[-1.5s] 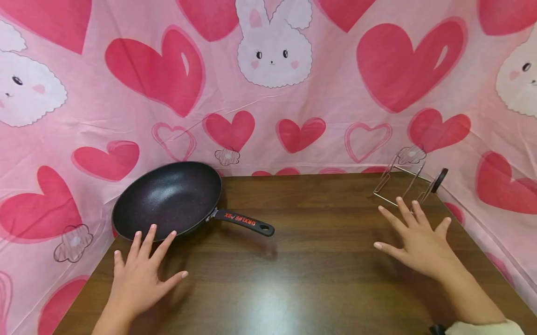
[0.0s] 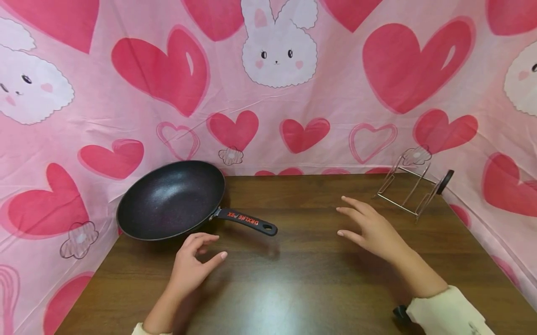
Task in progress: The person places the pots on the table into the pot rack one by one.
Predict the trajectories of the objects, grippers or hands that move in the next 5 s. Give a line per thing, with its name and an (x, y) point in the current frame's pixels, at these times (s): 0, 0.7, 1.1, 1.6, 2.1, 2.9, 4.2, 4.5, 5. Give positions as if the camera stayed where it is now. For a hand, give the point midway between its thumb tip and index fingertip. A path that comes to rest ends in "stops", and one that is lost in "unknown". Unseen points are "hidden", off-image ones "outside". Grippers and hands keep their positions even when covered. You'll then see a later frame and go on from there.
black wok with long handle: (175, 201) (175, 201) (175, 201) (175, 201) (174, 200) (179, 197) (175, 171) (187, 152) (216, 132)
left hand: (221, 249) (224, 241) (227, 233) (229, 229) (234, 220) (234, 231) (239, 236) (248, 232) (270, 229)
right hand: (340, 223) (318, 224) (298, 226) (279, 227) (264, 230) (254, 260) (248, 271) (252, 269) (263, 267)

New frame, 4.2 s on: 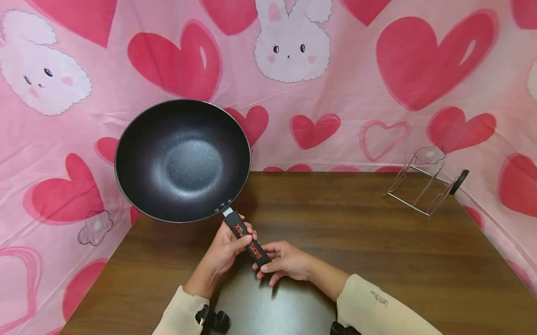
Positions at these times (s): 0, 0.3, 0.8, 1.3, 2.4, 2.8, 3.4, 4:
black wok with long handle: (186, 165) (199, 146) (228, 127) (269, 112) (310, 105) (325, 102) (365, 96) (381, 94)
left hand: (247, 229) (257, 226) (279, 224) (304, 219) (329, 219) (340, 216) (352, 217) (368, 217)
right hand: (255, 265) (259, 262) (271, 261) (289, 258) (310, 254) (318, 251) (323, 252) (340, 245)

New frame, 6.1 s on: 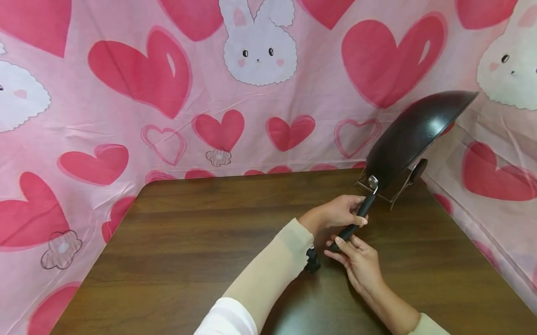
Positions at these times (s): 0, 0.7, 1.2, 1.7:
left hand: (372, 217) (366, 214) (360, 216) (358, 217)

